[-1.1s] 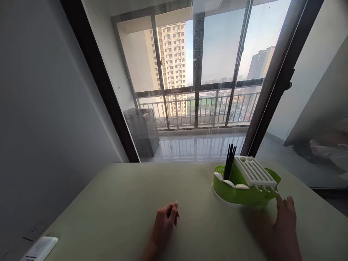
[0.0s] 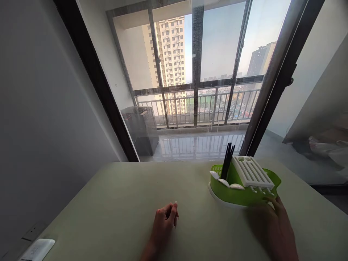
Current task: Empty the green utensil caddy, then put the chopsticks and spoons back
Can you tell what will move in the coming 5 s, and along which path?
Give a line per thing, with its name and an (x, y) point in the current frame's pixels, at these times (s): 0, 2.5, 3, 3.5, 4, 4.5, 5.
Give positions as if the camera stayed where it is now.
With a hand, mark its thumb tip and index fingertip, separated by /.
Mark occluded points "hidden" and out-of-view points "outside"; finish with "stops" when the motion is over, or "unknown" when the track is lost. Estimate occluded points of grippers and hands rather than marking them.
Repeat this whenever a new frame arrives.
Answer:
green utensil caddy: (245, 183) (195, 199) stops
bunch of black chopsticks: (227, 162) (227, 162) (227, 162) (227, 162) (227, 162) (177, 179) (175, 181)
right hand: (268, 205)/(264, 195) (228, 226)/(216, 214) (236, 218)/(234, 202) (241, 208)/(235, 199) (240, 208)/(232, 207) stops

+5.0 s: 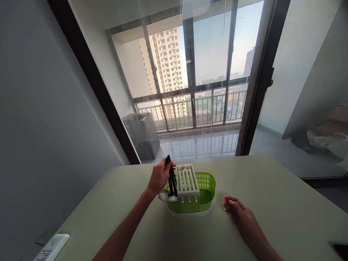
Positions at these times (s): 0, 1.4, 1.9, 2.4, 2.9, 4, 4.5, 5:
bunch of black chopsticks: (172, 178) (115, 236) (108, 243) (109, 243) (110, 244) (113, 222) stops
bunch of white spoons: (165, 196) (165, 196) (165, 196) (165, 196) (165, 196) (173, 196) (162, 181) (161, 181)
left hand: (175, 161)/(175, 166) (124, 201)/(121, 201) (131, 210)/(124, 213) (126, 212)/(122, 214) (127, 208)/(123, 208) (177, 195)/(176, 196) (165, 179)/(164, 179) (161, 167)/(155, 176)

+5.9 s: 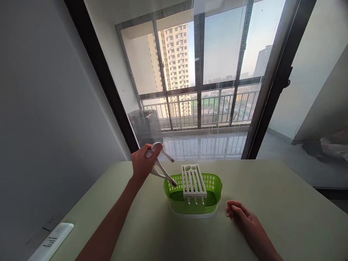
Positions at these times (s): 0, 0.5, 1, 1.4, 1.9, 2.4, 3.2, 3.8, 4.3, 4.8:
green utensil caddy: (194, 194) (194, 194) (194, 194) (194, 194) (194, 194) (194, 194) (194, 194) (194, 194) (181, 177) (146, 171)
bunch of white spoons: (159, 164) (136, 179) (135, 213) (137, 220) (137, 224) (137, 226) (140, 222) (141, 218) stops
left hand: (161, 146)/(155, 153) (134, 155)/(131, 167) (144, 188)/(138, 195) (150, 194)/(145, 201) (153, 202)/(147, 208) (153, 204)/(149, 209) (154, 199)/(150, 202) (197, 207)/(195, 186) (184, 178)/(187, 167) (144, 168)/(145, 162)

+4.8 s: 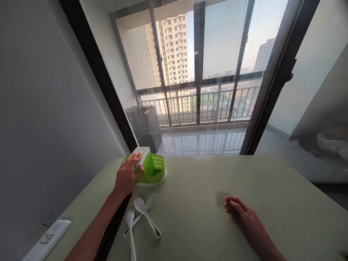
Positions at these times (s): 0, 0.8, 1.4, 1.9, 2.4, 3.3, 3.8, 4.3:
left hand: (142, 165)/(143, 159) (216, 245)/(209, 244) (211, 242)/(202, 241) stops

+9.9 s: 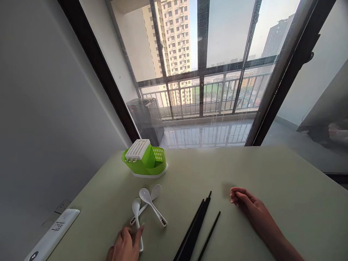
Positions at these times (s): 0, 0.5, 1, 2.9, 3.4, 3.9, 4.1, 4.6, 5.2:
green utensil caddy: (144, 160) (144, 160) (144, 160) (144, 160) (144, 160) (170, 162) (190, 162) (209, 167) (209, 166)
bunch of white spoons: (145, 207) (147, 207) (149, 201) (228, 229) (226, 236) stops
right hand: (237, 192)/(231, 192) (237, 191)/(231, 192) (237, 191)/(231, 192) (242, 189)/(238, 187) stops

